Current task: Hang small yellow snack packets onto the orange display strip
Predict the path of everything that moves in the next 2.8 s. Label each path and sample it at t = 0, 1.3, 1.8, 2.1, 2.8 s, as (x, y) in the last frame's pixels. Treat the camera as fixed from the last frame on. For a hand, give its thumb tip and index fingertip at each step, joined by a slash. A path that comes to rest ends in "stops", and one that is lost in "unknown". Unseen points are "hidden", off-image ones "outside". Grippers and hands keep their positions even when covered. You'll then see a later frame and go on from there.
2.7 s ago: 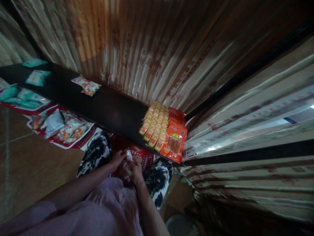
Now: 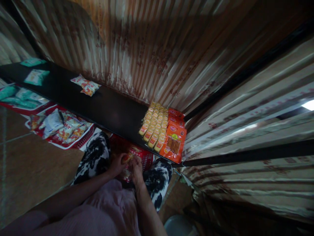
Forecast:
small yellow snack packet: (127, 159) (129, 149) (129, 137) (130, 128) (133, 121)
left hand: (125, 163)/(127, 156) (124, 154)/(125, 150) (125, 142)/(125, 139) (126, 133)/(126, 131) (130, 124)/(130, 124)
right hand: (131, 159)/(133, 156) (128, 152)/(130, 148) (129, 143)/(133, 136) (130, 137)/(134, 131) (132, 130)/(134, 123)

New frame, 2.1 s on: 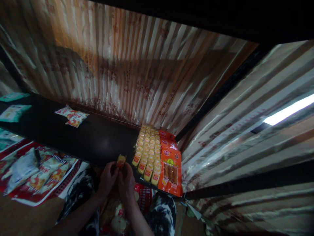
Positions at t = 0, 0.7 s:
small yellow snack packet: (121, 161) (123, 150)
left hand: (117, 168)/(116, 165) (120, 155)/(121, 154)
right hand: (121, 173)/(125, 163) (123, 162)/(125, 153)

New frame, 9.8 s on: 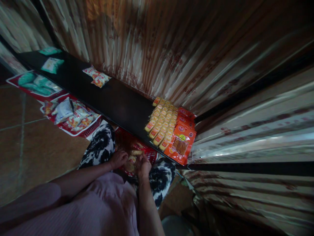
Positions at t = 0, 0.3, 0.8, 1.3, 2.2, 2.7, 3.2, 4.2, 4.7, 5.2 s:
small yellow snack packet: (137, 153) (136, 152) (136, 152) (129, 153) (127, 152) (127, 154) (126, 155) (126, 155) (128, 154) (130, 153)
left hand: (127, 156)/(128, 159) (127, 152)/(129, 153) (130, 150)/(131, 148) (126, 158)/(128, 150) (124, 151)/(126, 152) (124, 151)/(125, 153) (124, 151)/(125, 152) (124, 151)/(128, 151) (128, 157)/(128, 155) (129, 153)/(128, 154)
right hand: (142, 156)/(142, 156) (141, 156)/(143, 154) (140, 155)/(142, 153) (135, 154)/(136, 151) unknown

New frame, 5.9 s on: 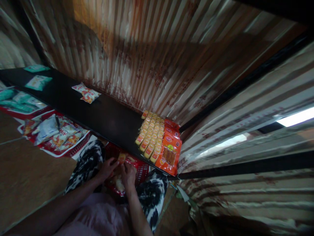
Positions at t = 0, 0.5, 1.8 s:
small yellow snack packet: (122, 158) (124, 148) (136, 122)
left hand: (119, 162)/(118, 161) (120, 153)/(120, 151) (133, 125)/(134, 124)
right hand: (123, 165)/(121, 164) (126, 157)/(125, 151) (133, 129)/(135, 123)

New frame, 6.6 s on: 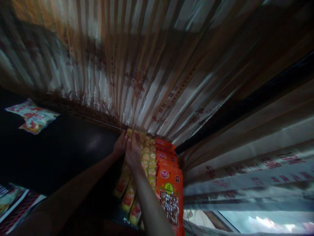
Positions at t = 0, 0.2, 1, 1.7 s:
right hand: (130, 139)/(133, 133) (141, 141)/(144, 136) stops

